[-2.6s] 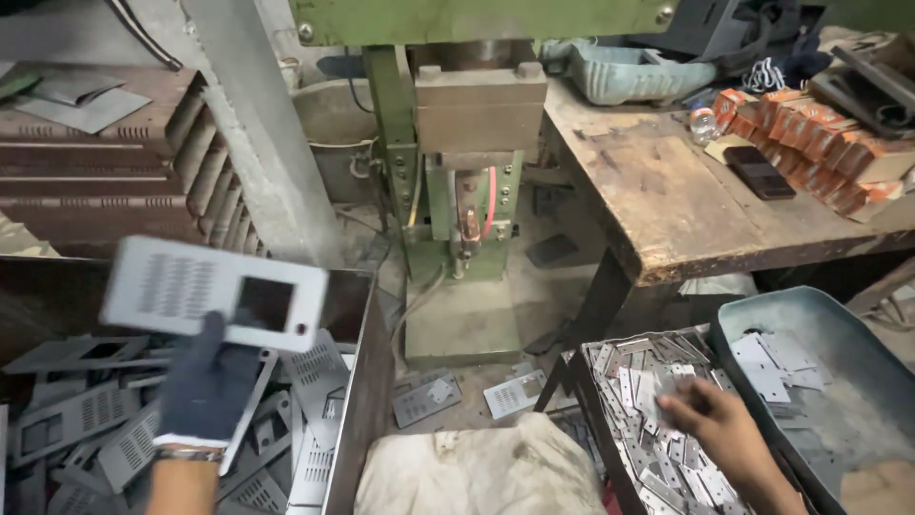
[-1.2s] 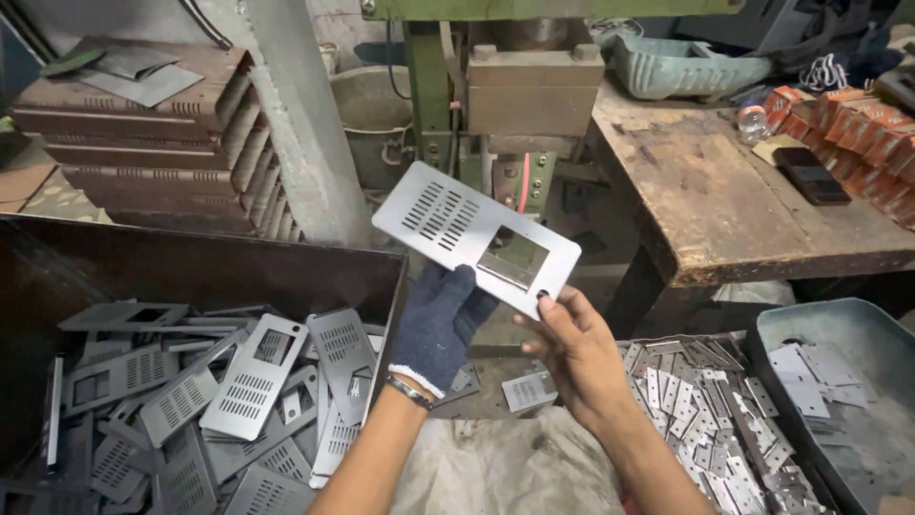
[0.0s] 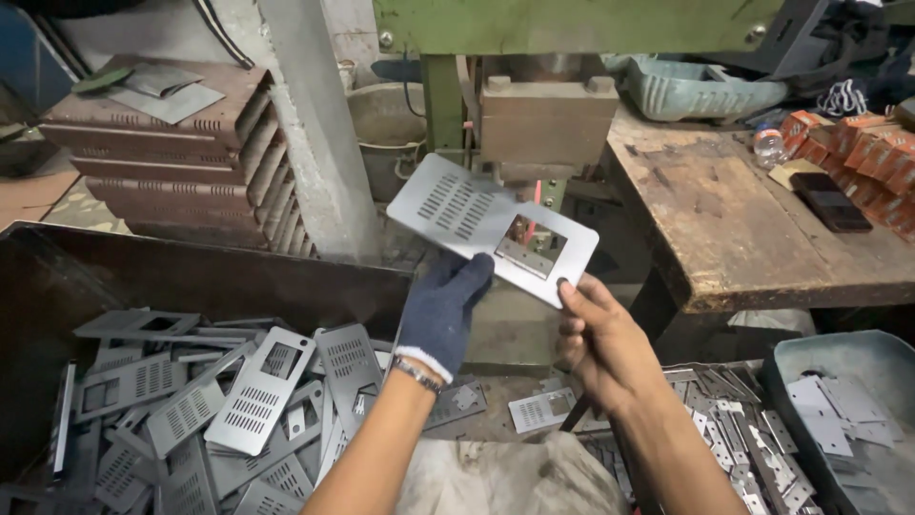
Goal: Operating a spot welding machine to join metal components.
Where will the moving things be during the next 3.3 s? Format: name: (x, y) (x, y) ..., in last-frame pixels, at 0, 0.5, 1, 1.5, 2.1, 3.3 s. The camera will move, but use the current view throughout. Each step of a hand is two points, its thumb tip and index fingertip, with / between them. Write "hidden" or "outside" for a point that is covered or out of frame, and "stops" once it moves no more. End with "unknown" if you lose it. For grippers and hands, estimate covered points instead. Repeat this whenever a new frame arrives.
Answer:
gray vented metal panel: (492, 230) (507, 189) (510, 188) (511, 186) (515, 189) (499, 183)
small metal hinge: (523, 260) (531, 208) (533, 209) (534, 209) (537, 212) (518, 205)
left hand: (481, 261)/(484, 245) (495, 202)/(500, 199) (497, 204)/(502, 197) (480, 193)/(482, 189) (487, 200)/(485, 199) (467, 191)/(469, 194)
right hand: (569, 283)/(565, 279) (575, 221)/(578, 225) (579, 225)/(583, 225) (577, 221)/(582, 229) (586, 222)/(592, 227) (561, 219)/(568, 226)

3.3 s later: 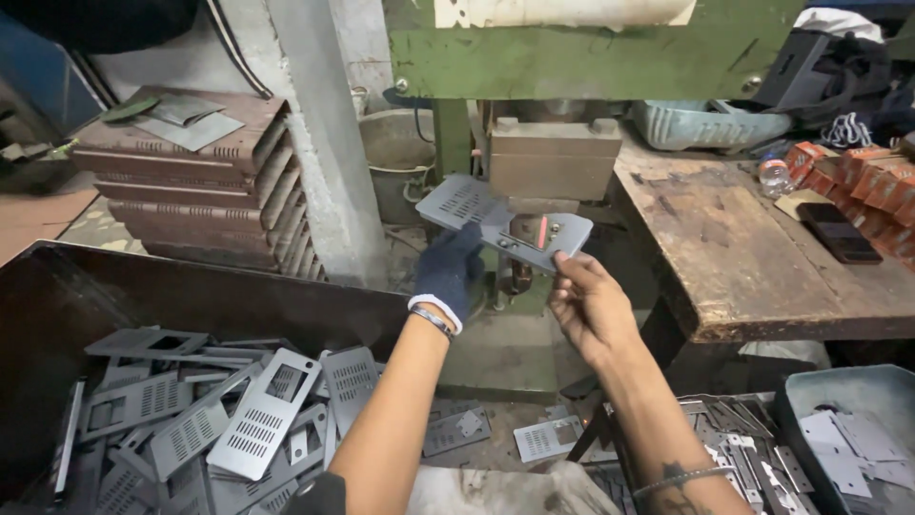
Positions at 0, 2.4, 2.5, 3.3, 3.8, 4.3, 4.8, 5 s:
gray vented metal panel: (503, 222) (561, 439) (573, 400) (565, 346) (557, 362) (554, 360) (555, 360) (562, 359)
small metal hinge: (522, 243) hidden (536, 423) (524, 377) stops
small square metal plate: hidden (701, 406) (658, 398) (554, 390) (547, 400) stops
left hand: (472, 228)/(474, 231) (524, 475)/(532, 459) (526, 450)/(539, 439) (519, 403)/(535, 392) (509, 406)/(527, 400) (507, 405)/(521, 400) (505, 406)/(519, 400) (513, 406)/(523, 395)
right hand: (564, 257)/(570, 265) (716, 410)/(721, 378) (672, 401)/(679, 372) (565, 381)/(581, 373) (574, 376)/(583, 367) (570, 375)/(577, 370) (570, 376)/(576, 370) (578, 374)/(584, 367)

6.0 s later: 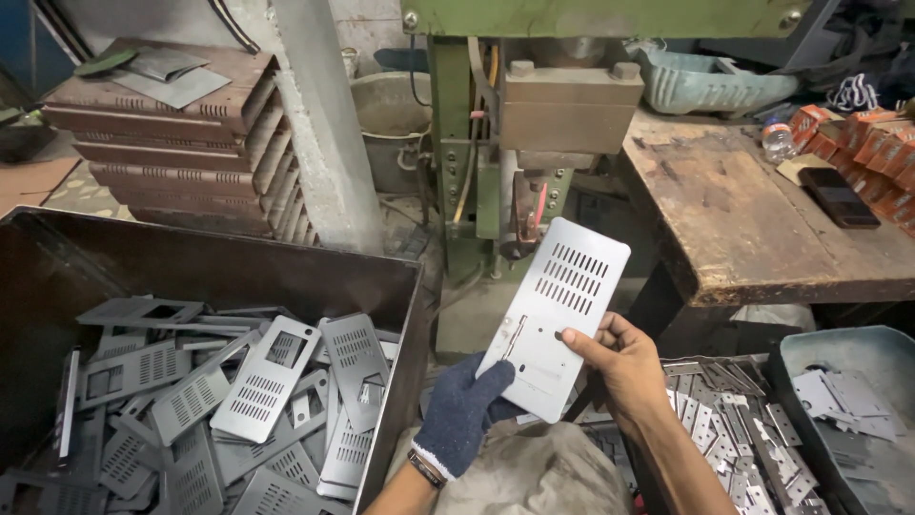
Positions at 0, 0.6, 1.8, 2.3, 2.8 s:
gray vented metal panel: (555, 318) (555, 318) (546, 211) (548, 222) (550, 208)
small metal hinge: (512, 338) (510, 339) (516, 219) stops
small square metal plate: (545, 356) (543, 356) (548, 229) stops
left hand: (504, 366)/(520, 358) (504, 368)/(518, 359) (518, 240)/(525, 234) stops
right hand: (569, 336)/(579, 327) (569, 337)/(578, 326) (569, 203)/(575, 210) (570, 202)/(569, 202) (571, 201)/(575, 209)

